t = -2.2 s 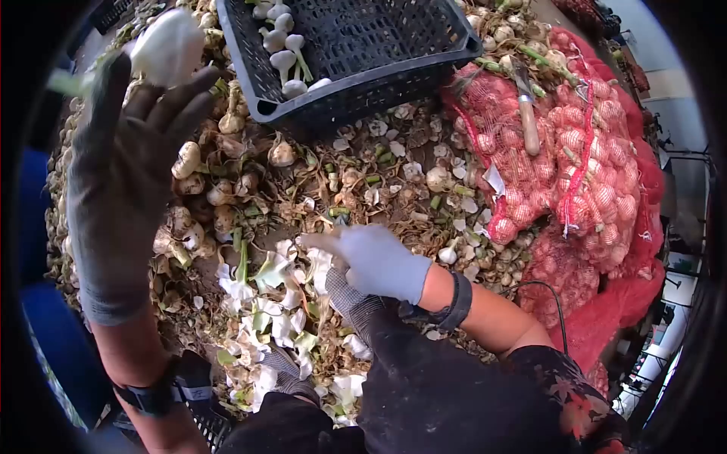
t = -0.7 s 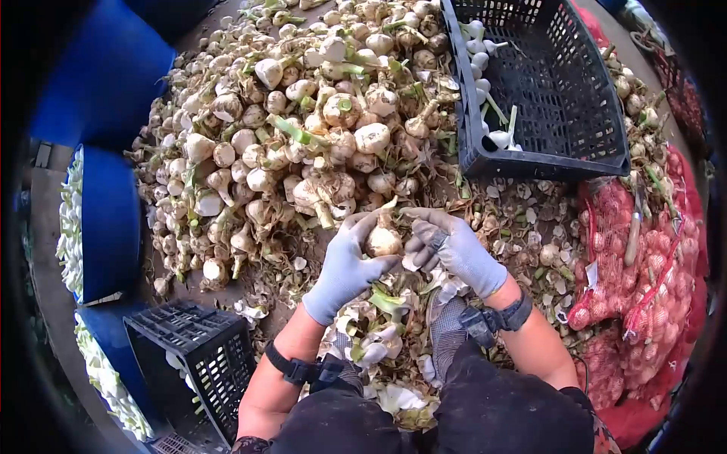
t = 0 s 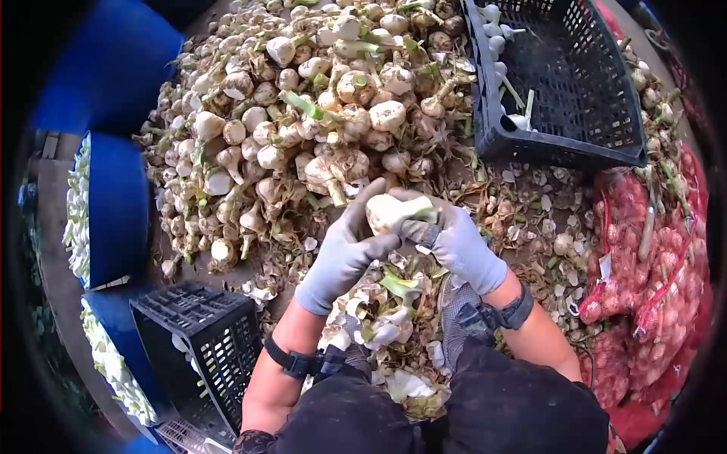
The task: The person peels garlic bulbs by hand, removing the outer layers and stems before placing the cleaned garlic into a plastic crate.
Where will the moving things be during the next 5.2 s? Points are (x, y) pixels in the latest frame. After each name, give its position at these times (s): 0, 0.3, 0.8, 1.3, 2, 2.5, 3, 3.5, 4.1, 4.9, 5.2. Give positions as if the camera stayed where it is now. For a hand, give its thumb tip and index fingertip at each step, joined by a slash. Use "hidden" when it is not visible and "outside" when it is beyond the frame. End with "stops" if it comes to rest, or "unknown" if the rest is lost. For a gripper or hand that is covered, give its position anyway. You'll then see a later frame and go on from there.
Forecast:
garlic bulb with stem: (386, 213) (382, 216) (383, 212) (398, 203) (468, 111) (567, 56) (517, 100) stops
garlic bulb with stem: hidden hidden hidden hidden hidden hidden (399, 207) (402, 213) (392, 220) (623, 100) (552, 130)
garlic bulb with thick green stem: (386, 116) (386, 116) (386, 116) (386, 116) (386, 116) (386, 116) (386, 116) (386, 116) (386, 116) (386, 116) (420, 133)
left hand: (386, 222)/(380, 186) (396, 222)/(376, 185) (394, 223)/(384, 205) (394, 201)/(397, 175) (494, 73)/(479, 71) (502, 22)/(475, 9) (417, 233)/(396, 192) (424, 236)/(402, 187) (395, 205)/(378, 176) (281, 5)/outside (376, 207)/(358, 164)
right hand: (410, 216)/(403, 199) (406, 235)/(398, 228) (420, 231)/(419, 201) (468, 212)/(465, 205) (503, 150)/(497, 115) (436, 198)/(432, 187) (452, 211)/(443, 175) (432, 210)/(433, 218) (416, 241)/(409, 230) (419, 159)/(402, 126) (432, 147)/(427, 120)

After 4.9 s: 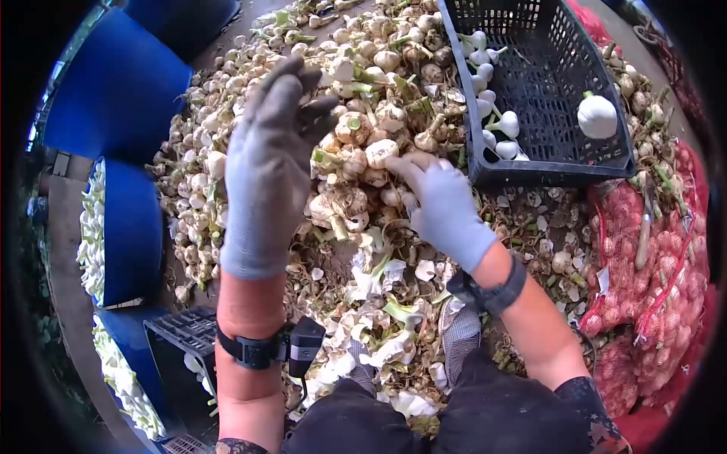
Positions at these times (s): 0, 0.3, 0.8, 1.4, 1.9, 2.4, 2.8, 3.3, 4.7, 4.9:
garlic bulb with stem: (598, 117) (535, 155) (535, 155) (535, 155) (535, 155) hidden hidden hidden hidden hidden
garlic bulb with thick green stem: (382, 153) (412, 169) (389, 263) (390, 247) (372, 251) (284, 287) (172, 352) hidden hidden hidden
garlic bulb with stem: hidden hidden hidden hidden hidden hidden hidden (296, 287) (267, 302) (274, 318)
left hand: (272, 82)/(302, 60) (372, 241)/(354, 203) (394, 285)/(384, 235) (405, 265)/(395, 228) (359, 222)/(383, 223) (248, 272)/(273, 264) (155, 355)/(154, 344) (319, 297)/(280, 255) (279, 313)/(244, 270) (245, 303)/(271, 290)
right hand: (409, 195)/(392, 166) (423, 181)/(417, 157) (401, 259)/(407, 251) (413, 260)/(405, 246) (435, 255)/(441, 242) (326, 322)/(325, 269) (321, 359)/(302, 364) (291, 259)/(285, 225) (284, 310)/(283, 304) (298, 339)/(280, 322)

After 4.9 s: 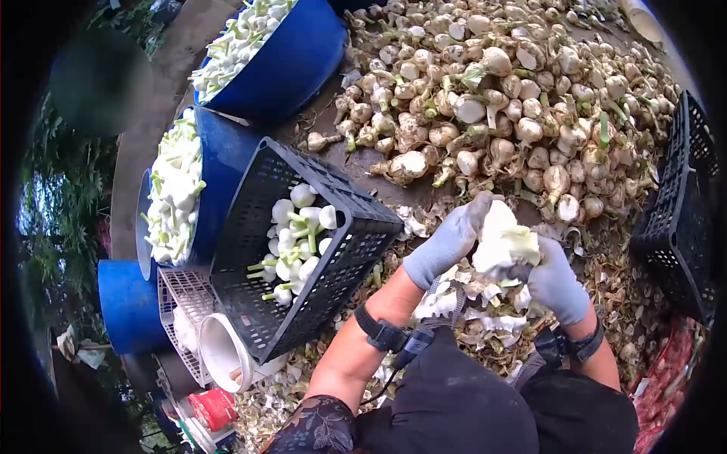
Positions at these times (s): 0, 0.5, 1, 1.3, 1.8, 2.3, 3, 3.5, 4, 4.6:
garlic bulb with stem: (498, 233) (486, 227) (489, 223) (473, 202) hidden hidden hidden hidden hidden hidden
garlic bulb with green stem: (568, 208) (568, 208) (568, 208) (568, 208) (565, 211) (534, 248) (545, 206) (522, 236) (495, 138) (501, 163)
left hand: (493, 199)/(501, 204) (494, 206)/(497, 201) (475, 190)/(503, 201) (465, 184)/(482, 184) (485, 225)/(481, 196) (542, 270)/(547, 223) (553, 228)/(547, 191) (542, 214)/(543, 223) (476, 110)/(494, 115) (504, 148)/(493, 151)
right hand: (506, 268)/(498, 241) (541, 246)/(530, 224) (519, 241)/(514, 219) (494, 282)/(486, 267) (560, 223)/(572, 194) (551, 241)/(543, 255) (562, 232)/(557, 225) (569, 242)/(569, 230) (508, 281)/(514, 240) (480, 288)/(477, 252)

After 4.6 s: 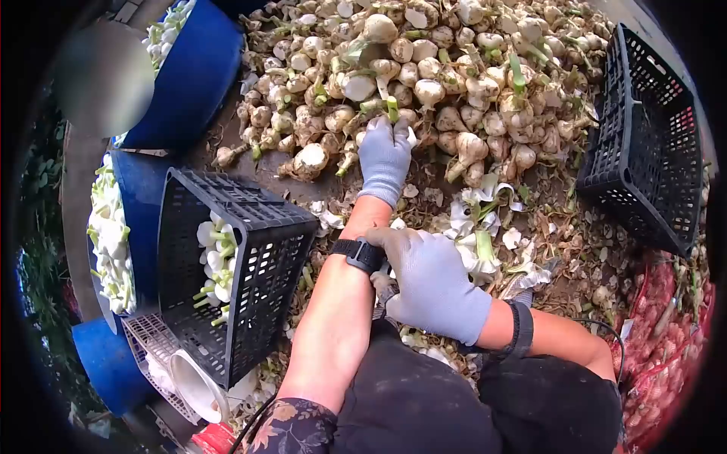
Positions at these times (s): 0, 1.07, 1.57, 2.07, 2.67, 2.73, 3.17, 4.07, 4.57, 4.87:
garlic bulb with green stem: (400, 134) (412, 84) (574, 186) (458, 138) (420, 162) (401, 159) (208, 267) hidden hidden hidden
large garlic bulb with stem: (470, 149) (470, 149) (470, 149) (470, 149) (470, 149) (470, 149) (470, 149) (460, 207) (405, 188) (385, 217)
left hand: (401, 118)/(391, 123) (381, 61)/(415, 61) (595, 204)/(585, 200) (470, 133)/(455, 134) (401, 130)/(420, 140) (378, 129)/(394, 135) (311, 232)/(300, 211) (472, 234)/(460, 176) (372, 171)/(422, 169) (369, 204)/(375, 188)
right hand: (392, 277)/(378, 240) (416, 224)/(393, 236) (414, 282)/(396, 262) (414, 264)/(401, 242) (431, 252)/(417, 234) (468, 220)/(457, 210) (445, 330)/(425, 320) (483, 193)/(476, 213) (440, 211)/(450, 203) (406, 249)/(397, 242)

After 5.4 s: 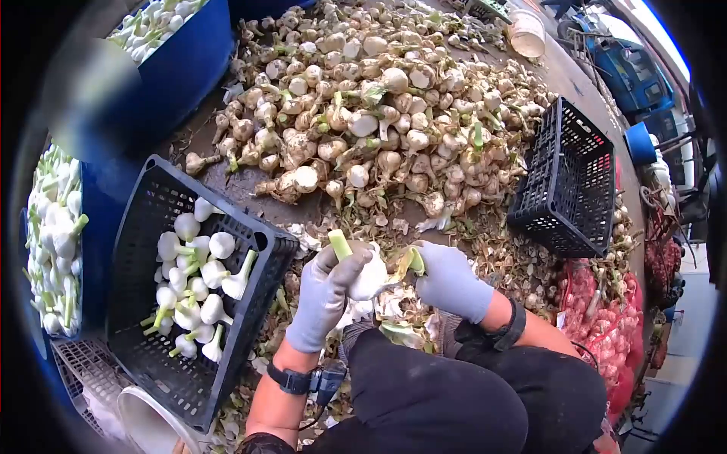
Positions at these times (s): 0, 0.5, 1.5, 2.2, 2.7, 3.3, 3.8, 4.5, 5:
large garlic bulb with stem: (366, 276) (142, 278) hidden hidden hidden hidden hidden hidden hidden
garlic bulb with thick stem: (433, 204) (433, 204) (399, 233) (384, 223) (386, 215) (358, 191) (336, 207) hidden hidden
garlic bulb with stem: hidden hidden (395, 163) (395, 163) (395, 163) (395, 163) (395, 163) (397, 215) (379, 210)
left hand: (360, 256)/(366, 251) (119, 283)/(93, 260) (430, 244)/(417, 207) (394, 205)/(396, 197) (404, 209)/(386, 186) (353, 165)/(381, 165) (339, 203)/(333, 188) (420, 226)/(408, 189) (396, 183)/(406, 190)
right hand: (410, 279)/(403, 268) (414, 251)/(409, 243) (435, 222)/(424, 229) (417, 218)/(409, 221) (414, 227)/(407, 219) (427, 310)/(419, 311) (389, 254)/(374, 241) (429, 195)/(421, 209) (421, 216)/(424, 207)

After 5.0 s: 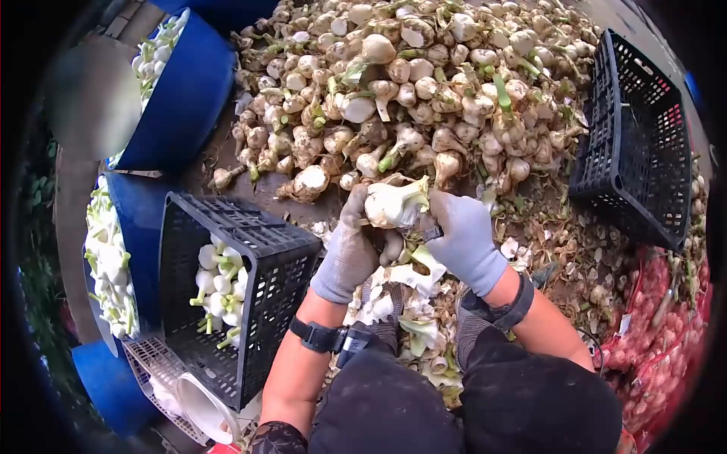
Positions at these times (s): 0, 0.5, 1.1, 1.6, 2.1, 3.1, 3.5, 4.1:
garlic bulb with stem: (386, 205) (381, 221) (330, 210) (348, 196) hidden hidden hidden hidden
small garlic bulb with stem: (448, 166) (448, 166) (448, 166) (448, 166) (447, 161) (422, 217) (431, 210) (451, 208)
left hand: (360, 190)/(398, 186) (373, 208)/(376, 194) (295, 199)/(321, 182) (318, 182)/(340, 173) (197, 240)/(163, 220) (430, 235)/(419, 198) (411, 201)/(434, 185) (461, 214)/(453, 188)
right hand: (421, 215)/(426, 204) (406, 249)/(396, 237) (435, 310)/(423, 299) (388, 278)/(378, 260) (431, 197)/(424, 191) (436, 200)/(434, 220) (460, 214)/(459, 210) (466, 227)/(461, 212)

